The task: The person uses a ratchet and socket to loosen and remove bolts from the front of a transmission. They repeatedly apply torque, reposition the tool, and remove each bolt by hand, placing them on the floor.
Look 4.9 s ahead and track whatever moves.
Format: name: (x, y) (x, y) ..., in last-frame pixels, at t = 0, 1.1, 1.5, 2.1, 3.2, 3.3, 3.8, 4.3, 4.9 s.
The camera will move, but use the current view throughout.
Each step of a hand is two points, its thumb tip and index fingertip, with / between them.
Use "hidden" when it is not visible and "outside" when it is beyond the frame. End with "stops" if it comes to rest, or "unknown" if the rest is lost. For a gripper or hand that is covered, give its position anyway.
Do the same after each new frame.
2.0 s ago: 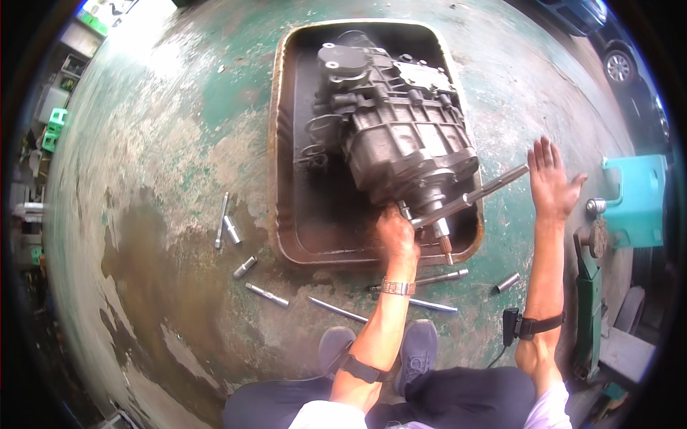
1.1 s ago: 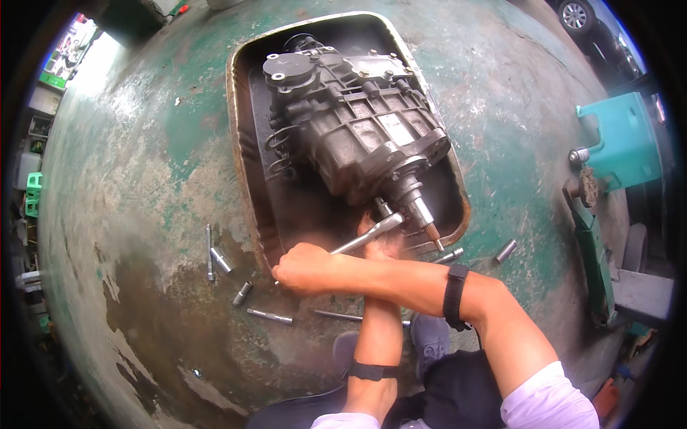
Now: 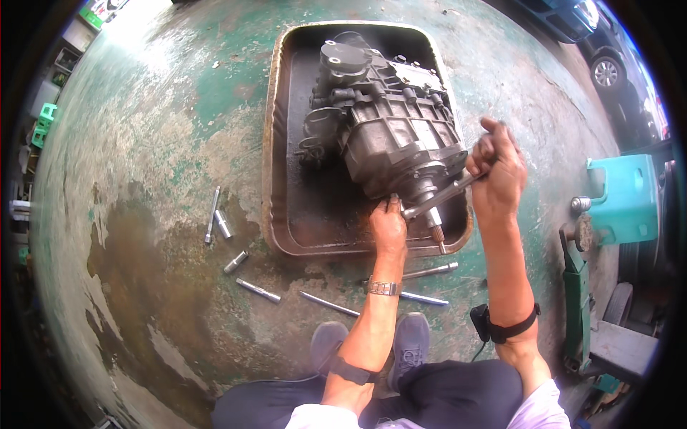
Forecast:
long ratchet wrench with socket: (451, 191) (360, 231) (451, 198) (367, 242) (456, 197) (455, 197) (358, 236) (456, 203) (362, 236)
left hand: (393, 193)/(401, 197) (385, 221)/(396, 214) (392, 197)/(397, 192) (384, 210)/(390, 204) (390, 200)/(395, 196) (390, 200)/(394, 196) (375, 223)/(383, 219) (389, 199)/(396, 195) (384, 213)/(391, 208)
right hand: (503, 126)/(485, 123) (303, 249)/(302, 236) (511, 133)/(490, 134) (361, 242)/(356, 232) (487, 151)/(475, 148) (483, 149)/(472, 146) (317, 257)/(319, 252) (492, 158)/(480, 157) (338, 246)/(334, 237)

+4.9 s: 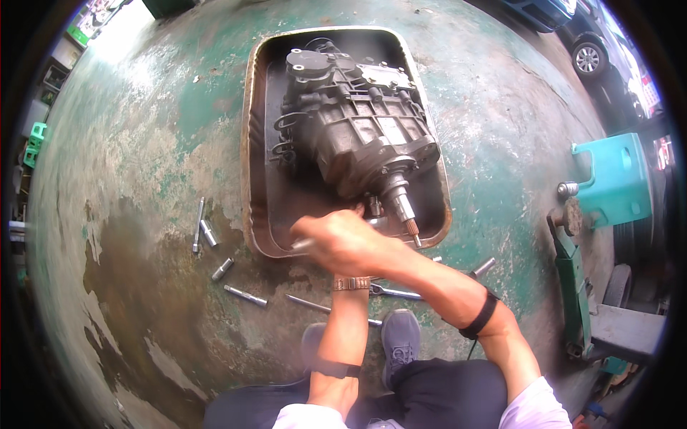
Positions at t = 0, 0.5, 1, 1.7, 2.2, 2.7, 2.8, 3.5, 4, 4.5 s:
long ratchet wrench with socket: (335, 234) (451, 201) (455, 183) (440, 173) (436, 183) (444, 174) (445, 163) (415, 174) (420, 191) (376, 191)
left hand: (361, 211)/(368, 206) (382, 202)/(389, 202) (386, 185)/(393, 178) (386, 174)/(392, 177) (412, 189)/(387, 181) (407, 186)/(386, 182) (401, 191)/(385, 186) (375, 189)/(385, 188) (398, 194)/(385, 190) (368, 216)/(381, 209)
right hand: (312, 245)/(307, 236) (507, 153)/(486, 147) (515, 139)/(492, 128) (495, 122)/(480, 119) (487, 149)/(475, 145) (489, 124)/(483, 126) (482, 108)/(477, 110) (435, 128)/(420, 124) (465, 161)/(460, 163) (297, 185)/(295, 171)

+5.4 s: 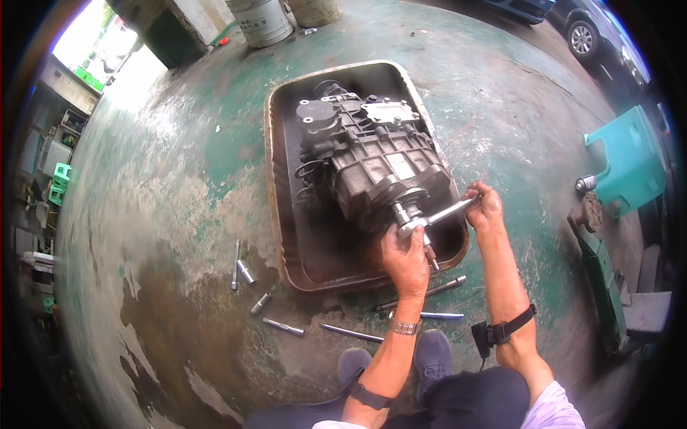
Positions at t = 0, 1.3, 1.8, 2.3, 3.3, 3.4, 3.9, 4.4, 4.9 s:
long ratchet wrench with socket: (442, 213) (444, 216) (357, 219) (460, 195) (361, 255) (357, 253) (447, 213) (371, 242) (464, 198)
left hand: (417, 227)/(404, 222) (416, 228)/(408, 223) (391, 237)/(404, 229) (403, 225)/(410, 222) (392, 252)/(400, 245) (381, 250)/(389, 240) (422, 226)/(414, 222) (385, 252)/(395, 244) (410, 227)/(411, 223)
right hand: (480, 178)/(475, 179) (480, 182)/(475, 183) (345, 232)/(331, 217) (483, 148)/(471, 139) (309, 287)/(303, 278) (324, 276)/(316, 264) (483, 177)/(479, 178) (326, 270)/(305, 254) (491, 154)/(483, 157)

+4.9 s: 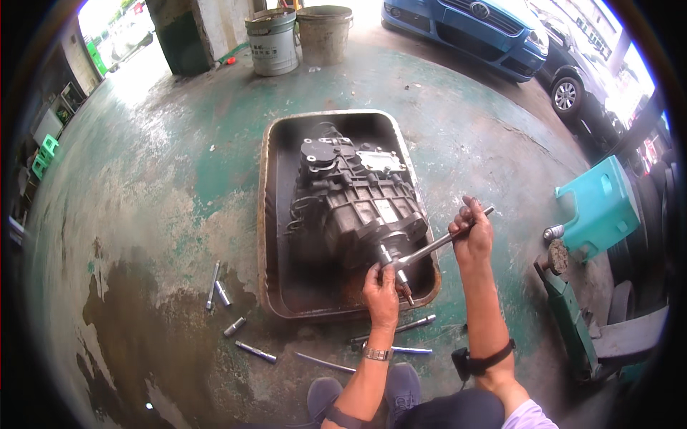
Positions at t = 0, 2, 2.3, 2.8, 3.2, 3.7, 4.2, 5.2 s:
long ratchet wrench with socket: (440, 242) (349, 288) (419, 246) (436, 234) (349, 289) (435, 239) (433, 238) (427, 236)
left hand: (390, 266)/(390, 263) (373, 284)/(391, 285) (381, 261)/(393, 263) (391, 261)/(396, 262) (370, 276)/(380, 268) (388, 259)/(396, 260) (378, 262)/(382, 260) (377, 258)/(381, 255)
right hand: (467, 205)/(460, 207) (315, 312)/(301, 305) (426, 220)/(414, 216) (453, 201)/(454, 194) (323, 309)/(310, 302) (462, 201)/(452, 205) (354, 239)/(350, 225) (441, 203)/(426, 203)

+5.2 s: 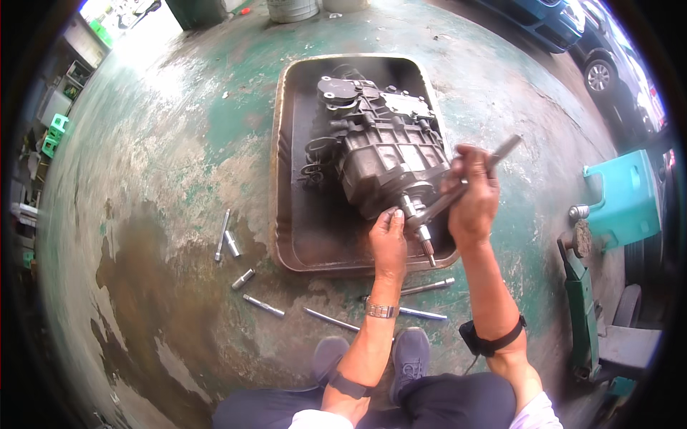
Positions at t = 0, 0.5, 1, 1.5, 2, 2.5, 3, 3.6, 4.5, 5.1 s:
long ratchet wrench with socket: (456, 191) (471, 205) (511, 243) (492, 252) (489, 251) (486, 252) (483, 252) stops
small steel bolt: hidden hidden hidden hidden hidden hidden hidden hidden (403, 196) (421, 207)
left hand: (399, 210)/(403, 207) (394, 207)/(404, 207) (409, 196)/(404, 206) (404, 189)/(417, 206) (409, 189)/(414, 203) (411, 188)/(412, 197) (412, 186)/(420, 199) (412, 190)/(419, 201) (403, 196)/(417, 204) (424, 212)/(430, 217)
right hand: (477, 154)/(459, 152) (483, 167)/(464, 164) (527, 210)/(519, 208) (501, 226)/(495, 225) (495, 226)/(489, 225) (491, 226)/(485, 226) (487, 226)/(479, 227) (483, 228)/(476, 228) stops

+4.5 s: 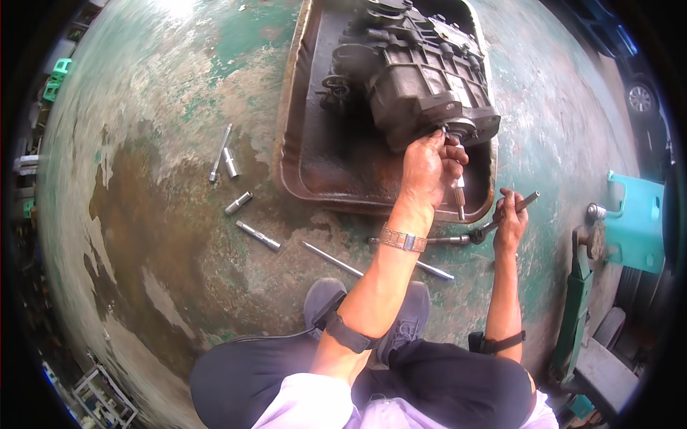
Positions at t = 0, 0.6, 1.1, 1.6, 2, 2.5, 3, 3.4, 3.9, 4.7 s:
long ratchet wrench with socket: (503, 218) (503, 217) (501, 213) (501, 212) (504, 213) (525, 223) (509, 190) (500, 187) (492, 169) (475, 173)
small steel bolt: (443, 131) (460, 148) (294, 203) (295, 249) hidden hidden hidden (302, 247) stops
left hand: (440, 131)/(455, 145) (462, 156)/(467, 163) (302, 203)/(301, 206) (300, 249)/(293, 257) (287, 236)/(277, 240) (420, 90)/(416, 90) (393, 129)/(396, 145) (402, 154)/(407, 164) (406, 152)/(409, 153) (411, 156)/(411, 157)
right hand: (511, 192)/(502, 192) (508, 191)/(500, 190) (509, 185)/(501, 183) (509, 184)/(502, 182) (512, 186)/(506, 182) (548, 192)/(530, 192) (570, 164)/(546, 153) (548, 163)/(524, 151) (534, 147)/(496, 138) (519, 148)/(482, 152)

